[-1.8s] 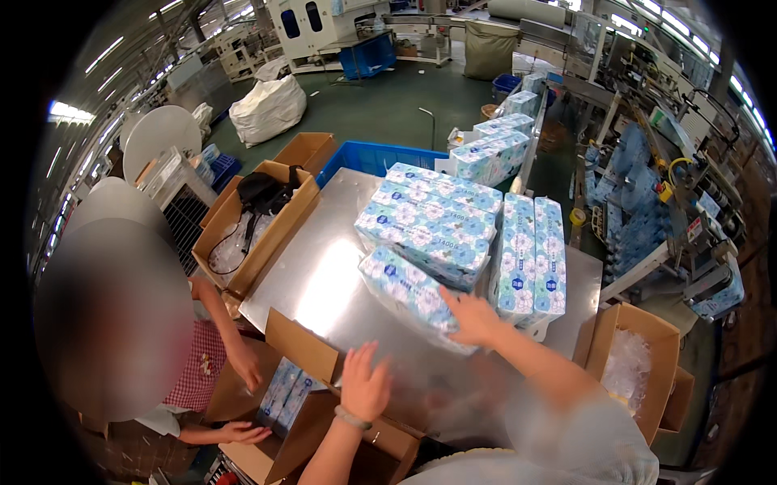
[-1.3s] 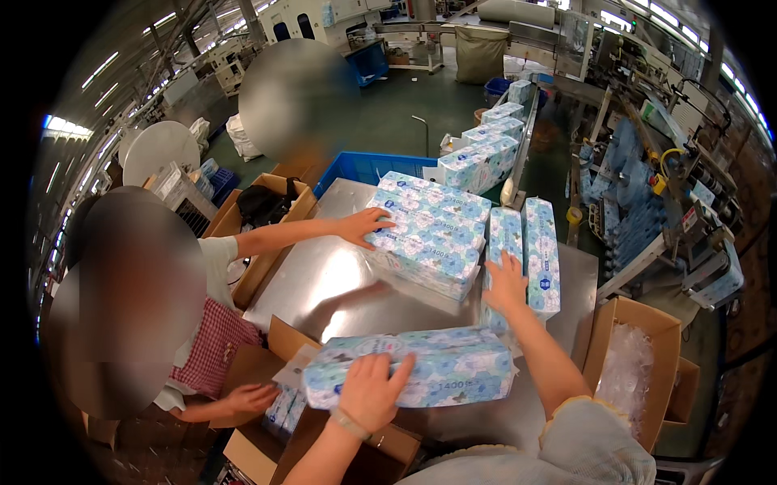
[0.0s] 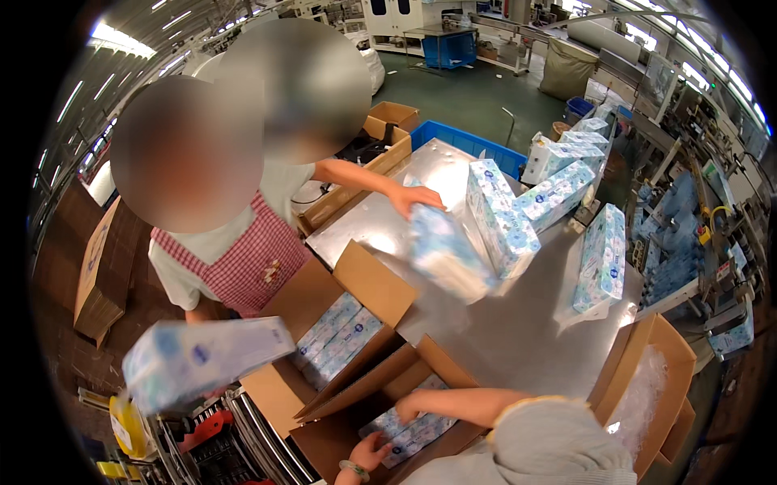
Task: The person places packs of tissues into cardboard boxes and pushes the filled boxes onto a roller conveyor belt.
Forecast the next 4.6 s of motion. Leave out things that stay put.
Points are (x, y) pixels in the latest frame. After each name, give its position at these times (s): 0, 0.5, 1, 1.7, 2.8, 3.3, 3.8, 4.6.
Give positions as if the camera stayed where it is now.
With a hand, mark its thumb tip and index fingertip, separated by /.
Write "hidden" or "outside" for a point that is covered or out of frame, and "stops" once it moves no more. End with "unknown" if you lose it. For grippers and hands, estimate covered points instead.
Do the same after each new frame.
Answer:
blue floral tissue pack: (419, 436) (439, 414) (439, 414) hidden hidden hidden hidden hidden
blue floral tissue pack: (401, 415) (427, 396) (427, 396) hidden hidden hidden hidden hidden
blue floral tissue pack: (500, 221) (476, 214) (490, 318) (401, 434) (385, 391) stops
blue floral tissue pack: (601, 258) (601, 258) (600, 259) (436, 343) (415, 433) stops
small clear plastic packet: hidden hidden hidden hidden hidden hidden (592, 444) (412, 411)
left hand: (391, 446)/(382, 434) (457, 341)/(461, 333) (477, 329)/(495, 296) (404, 458)/(388, 430) (398, 422)/(386, 393) (398, 421)/(393, 411) (379, 428)/(379, 419) (391, 407)/(380, 398)
right hand: (404, 422)/(401, 416) (481, 255)/(485, 224) (590, 270)/(615, 245) (493, 394)/(497, 355) (630, 388)/(640, 393) (607, 423)/(605, 420) (588, 436)/(585, 434) (401, 401)/(409, 400)

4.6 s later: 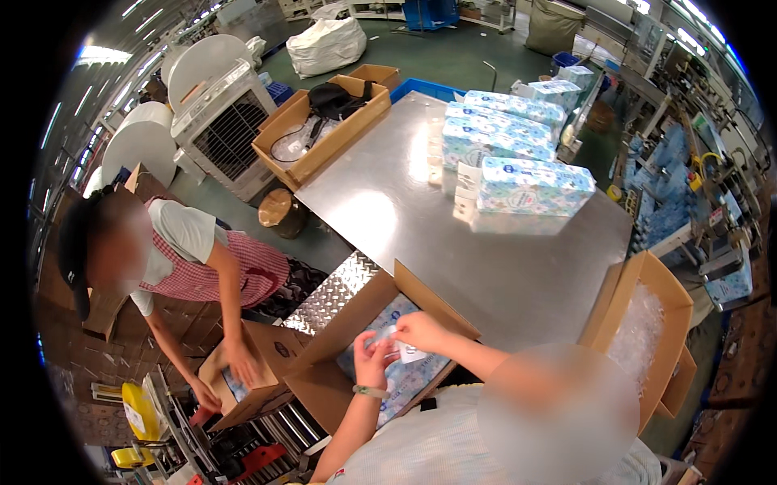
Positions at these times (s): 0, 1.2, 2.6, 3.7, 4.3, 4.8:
brown cardboard box: (376, 358) (376, 358) (376, 358) (287, 420) (286, 415) (264, 401)
blue floral tissue pack: (534, 188) (473, 225) (360, 328) (263, 401) hidden hidden
blue floral tissue pack: (498, 150) (492, 158) (405, 370) (405, 370) hidden hidden
left hand: (384, 343)/(373, 335) (468, 230)/(483, 191) (378, 363)/(348, 348) (313, 460)/(292, 439) (291, 418)/(265, 410) (266, 407)/(245, 399)
right hand: (393, 335)/(402, 335) (516, 183)/(517, 148) (384, 345)/(358, 325) (303, 420)/(291, 389) (323, 402)/(311, 364) (286, 381)/(296, 364)

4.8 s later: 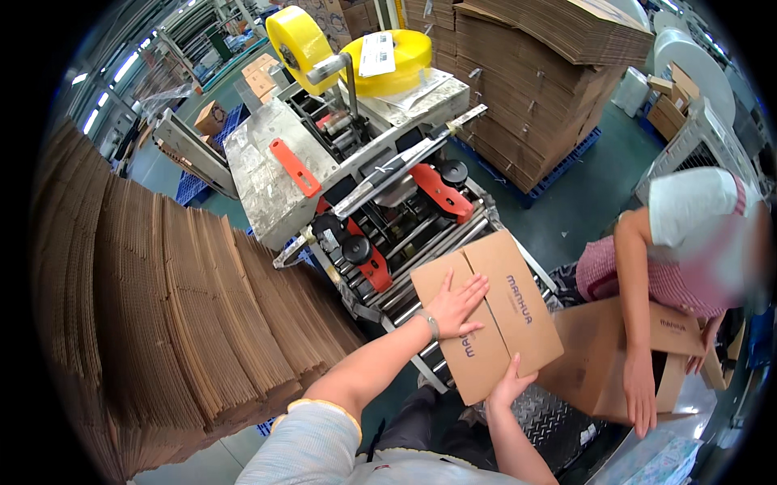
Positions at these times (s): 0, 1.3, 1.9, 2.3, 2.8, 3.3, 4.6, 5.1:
brown cardboard box: (486, 315) (364, 462) (364, 462) hidden hidden hidden hidden hidden
brown cardboard box: hidden hidden hidden hidden (512, 458) outside (510, 415) (570, 468)
right hand: (519, 354)/(534, 355) (445, 409)/(442, 393) (504, 430)/(504, 418) outside outside outside (559, 445)/(559, 440) (500, 475)/(508, 459)

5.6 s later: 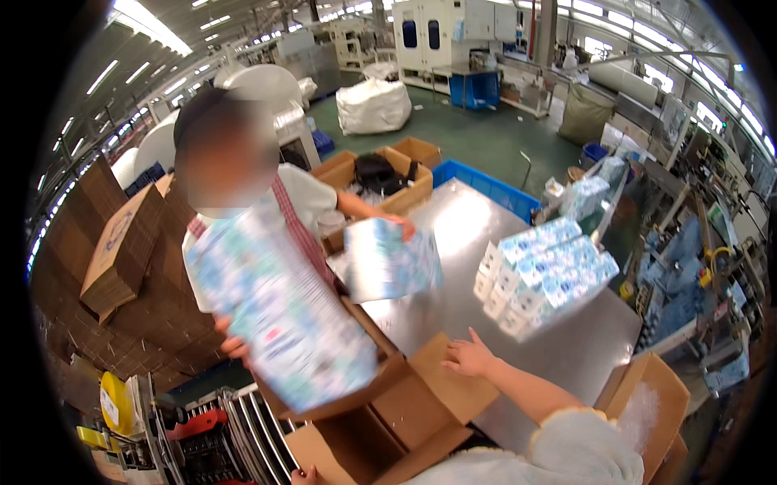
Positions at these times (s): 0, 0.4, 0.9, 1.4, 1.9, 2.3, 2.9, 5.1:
blue floral tissue pack: (534, 245) (544, 244) (524, 290) (478, 322) (376, 416) (427, 448) (420, 437) hidden
blue floral tissue pack: (550, 267) (550, 267) (550, 267) (551, 293) (513, 312) (363, 435) (404, 417) hidden
blue floral tissue pack: (568, 289) (568, 289) (568, 289) (568, 289) (568, 289) (568, 289) (568, 289) (387, 405)
blue floral tissue pack: hidden (544, 245) (544, 245) (544, 245) (544, 245) (544, 245) (544, 245) (423, 449)
left hand: (319, 471)/(303, 462) (372, 406)/(371, 391) (494, 348)/(472, 312) (448, 324)/(446, 316) (367, 464)/(351, 427) (397, 471)/(395, 445) (390, 452)/(382, 446) (418, 454)/(407, 440)
right hand: (456, 358)/(460, 342) (510, 267)/(506, 246) (486, 321)/(481, 315) (519, 343)/(526, 333) (503, 330)/(502, 286) (398, 434)/(356, 424) (490, 288)/(497, 272) (374, 420)/(354, 418)

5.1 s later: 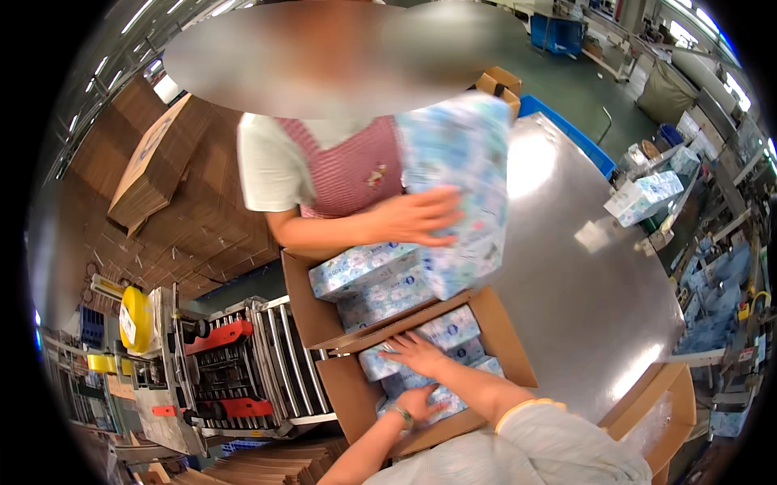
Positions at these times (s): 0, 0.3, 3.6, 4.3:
blue floral tissue pack: (643, 198) (643, 198) (578, 255) (457, 354)
blue floral tissue pack: hidden hidden (618, 268) (600, 307)
left hand: (445, 404)/(435, 386) (431, 379)/(420, 349) (549, 294)/(536, 246) (417, 395)/(380, 342)
right hand: (407, 359)/(385, 354) (539, 338)/(539, 321) (599, 264)/(608, 257) (578, 318)/(596, 274)

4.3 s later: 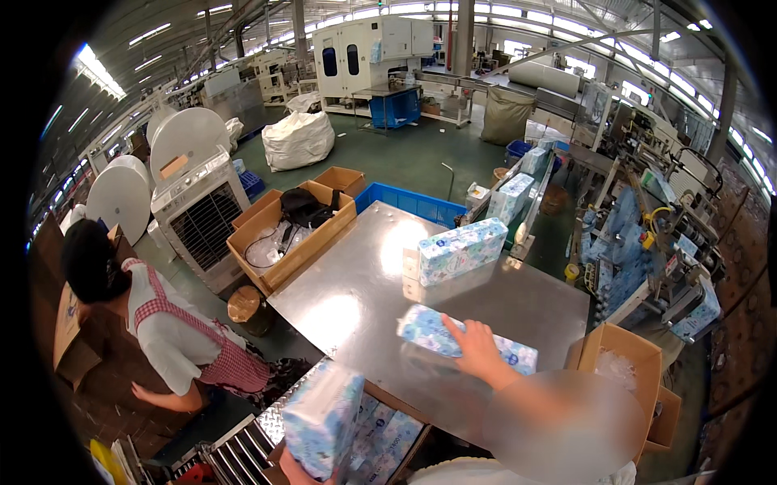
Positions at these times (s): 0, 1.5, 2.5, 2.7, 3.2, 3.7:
brown cardboard box: (370, 443) (340, 448) outside outside outside outside
blue floral tissue pack: (322, 418) (365, 468) hidden hidden hidden hidden
blue floral tissue pack: (467, 341) (323, 436) hidden hidden hidden hidden
left hand: (334, 465)/(288, 433) outside (249, 484)/(217, 467) outside outside/(248, 483) outside
right hand: (454, 358)/(447, 318) (387, 403)/(386, 397) outside/(285, 463) outside/(307, 463) outside (226, 480)/(228, 462)

